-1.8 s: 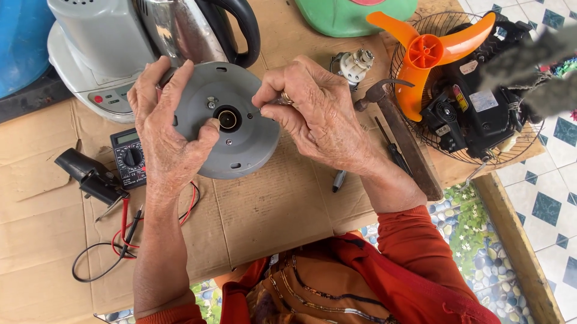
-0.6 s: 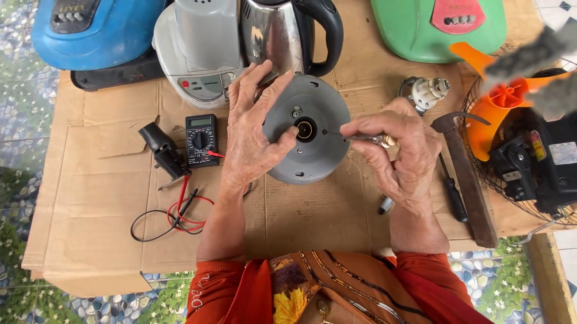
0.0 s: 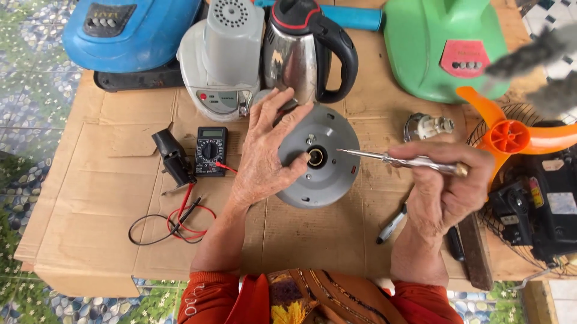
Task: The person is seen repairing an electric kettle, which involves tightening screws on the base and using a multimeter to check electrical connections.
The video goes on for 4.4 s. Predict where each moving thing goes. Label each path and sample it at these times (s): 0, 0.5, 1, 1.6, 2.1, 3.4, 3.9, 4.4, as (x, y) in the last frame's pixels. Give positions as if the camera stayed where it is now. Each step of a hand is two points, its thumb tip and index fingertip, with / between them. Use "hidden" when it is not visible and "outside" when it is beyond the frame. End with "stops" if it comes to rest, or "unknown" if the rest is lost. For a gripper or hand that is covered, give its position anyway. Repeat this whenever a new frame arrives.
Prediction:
clear-handled tester screwdriver: (404, 161) (373, 149) (371, 150) (354, 157) (355, 154) (354, 168) (356, 167) (361, 165)
left hand: (307, 155)/(311, 106) (310, 158)/(317, 112) (308, 159)/(318, 112) (306, 157)/(312, 109) (308, 156)/(317, 113) (309, 159)/(314, 145) (313, 161)/(318, 148) (313, 161)/(319, 148)
right hand: (423, 161)/(438, 155) (394, 151)/(404, 143) (381, 151)/(399, 143) (359, 161)/(372, 159) (364, 162)/(371, 160) (358, 172)/(371, 171) (361, 176)/(371, 173) (368, 173)/(379, 174)

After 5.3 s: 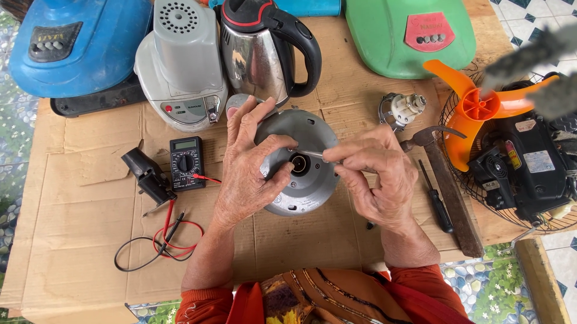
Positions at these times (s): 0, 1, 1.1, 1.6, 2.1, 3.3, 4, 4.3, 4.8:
pink electric kettle with gray base: (297, 163) (297, 163) (298, 163) (299, 162) (301, 162) (309, 160) (305, 153) (308, 160) (283, 158)
clear-handled tester screwdriver: (331, 159) (340, 155) (342, 156) (347, 149) (347, 162) (390, 151) (370, 144) (380, 147) (354, 141)
left hand: (289, 162)/(295, 147) (288, 161)/(294, 145) (291, 162)/(297, 147) (292, 161)/(297, 147) (293, 162)/(299, 148) (301, 162)/(311, 132) (325, 206)/(267, 130) (338, 207)/(284, 144) (317, 203)/(274, 159)
right hand: (336, 164)/(348, 165) (346, 163)/(356, 157) (344, 162)/(360, 156) (349, 150)/(362, 147) (333, 152)/(345, 152) (378, 149)/(377, 140) (345, 156)/(347, 136) (363, 165)/(365, 149) (334, 158)/(329, 137)

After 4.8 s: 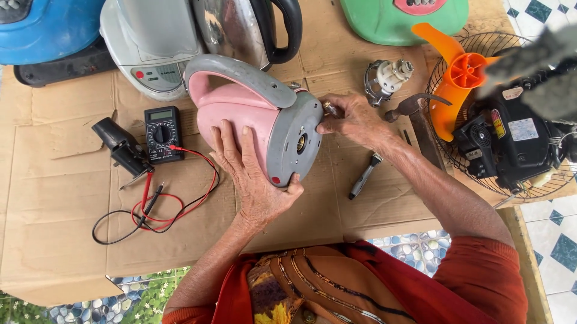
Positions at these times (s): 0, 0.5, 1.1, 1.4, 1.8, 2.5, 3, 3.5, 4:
pink electric kettle with gray base: (260, 129) (265, 130) (267, 128) (272, 122) (314, 113) (269, 87) (266, 104) (238, 104) (252, 109)
clear-handled tester screwdriver: (335, 112) (345, 113) (355, 123) (353, 123) (357, 112) (367, 86) (330, 54) (282, 47) (296, 58)
left hand: (294, 175)/(246, 127) (321, 170)/(282, 143) (316, 166)/(274, 144) (319, 165)/(297, 147) (329, 163)/(351, 155) (327, 157)/(296, 120) (263, 150)/(204, 98) (239, 143)/(183, 110) (226, 104)/(182, 56)
right hand: (315, 129)/(310, 107) (326, 130)/(319, 109) (321, 100)/(320, 112) (322, 93)/(326, 106) (324, 99)/(327, 110) (351, 71)/(355, 80) (299, 71)/(339, 75) (259, 65)/(291, 62) (269, 72)/(283, 71)

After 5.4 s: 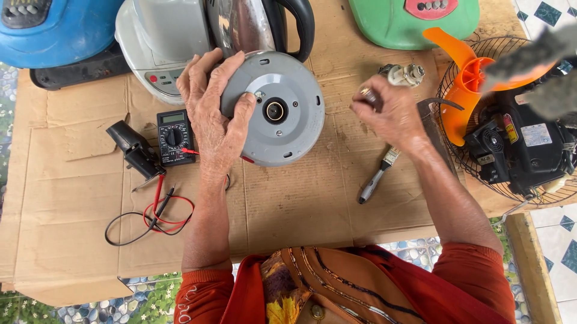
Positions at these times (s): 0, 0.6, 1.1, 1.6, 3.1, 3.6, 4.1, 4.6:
clear-handled tester screwdriver: (371, 98) (287, 95) (284, 90) (287, 93) (276, 66) (281, 77) (303, 55) (318, 95)
right hand: (355, 103)/(358, 101) (284, 87)/(258, 89) (265, 97)/(257, 95) (282, 92)/(261, 92) (262, 95)/(276, 84) (263, 98)/(281, 85) (277, 68)/(281, 76) (302, 108)/(299, 100)

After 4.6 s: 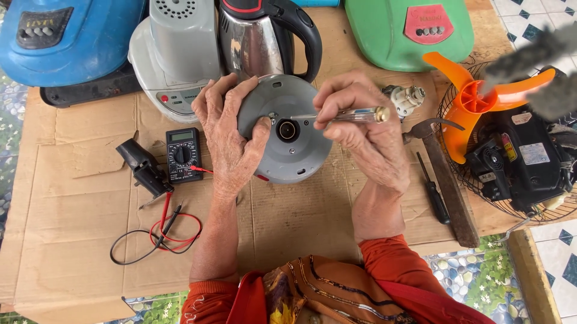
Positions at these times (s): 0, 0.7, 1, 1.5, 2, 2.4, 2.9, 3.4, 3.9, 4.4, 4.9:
clear-handled tester screwdriver: (341, 116) (331, 113) (331, 116) (329, 115) (327, 122) (327, 119) (317, 121) (314, 129) (298, 134) (325, 116) (323, 119)
right hand: (327, 128)/(321, 120) (315, 119)/(315, 115) (320, 121)/(318, 117) (316, 115)/(315, 109) (297, 116)/(320, 110) (302, 118)/(357, 84) (326, 124)/(333, 109) (324, 135)/(308, 118) (291, 150)/(298, 138) (341, 113)/(347, 101) (329, 111)/(346, 110)

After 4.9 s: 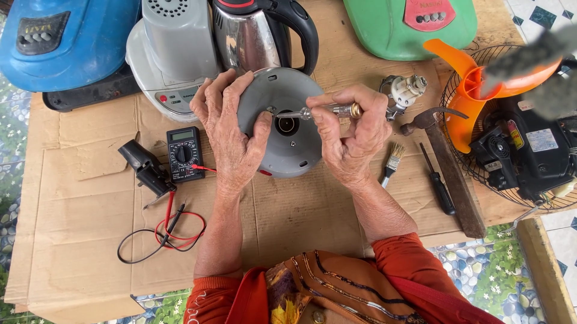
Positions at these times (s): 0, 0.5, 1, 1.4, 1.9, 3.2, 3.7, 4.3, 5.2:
clear-handled tester screwdriver: (317, 112) (307, 127) (317, 106) (310, 116) (309, 118) (314, 117) (314, 123) (316, 123) (319, 123)
left hand: (264, 115)/(252, 76) (263, 117)/(252, 78) (262, 116)/(250, 77) (260, 116)/(249, 78) (259, 115)/(248, 75) (261, 125)/(274, 113) (264, 122)/(278, 113) (263, 122)/(276, 112) (267, 124)/(278, 117)
right hand: (324, 103)/(340, 101) (300, 135)/(315, 119) (327, 108)/(328, 86) (316, 115)/(306, 104) (310, 122)/(322, 108) (316, 118)/(329, 111) (313, 124)/(332, 120) (322, 123)/(326, 128) (319, 122)/(331, 112)

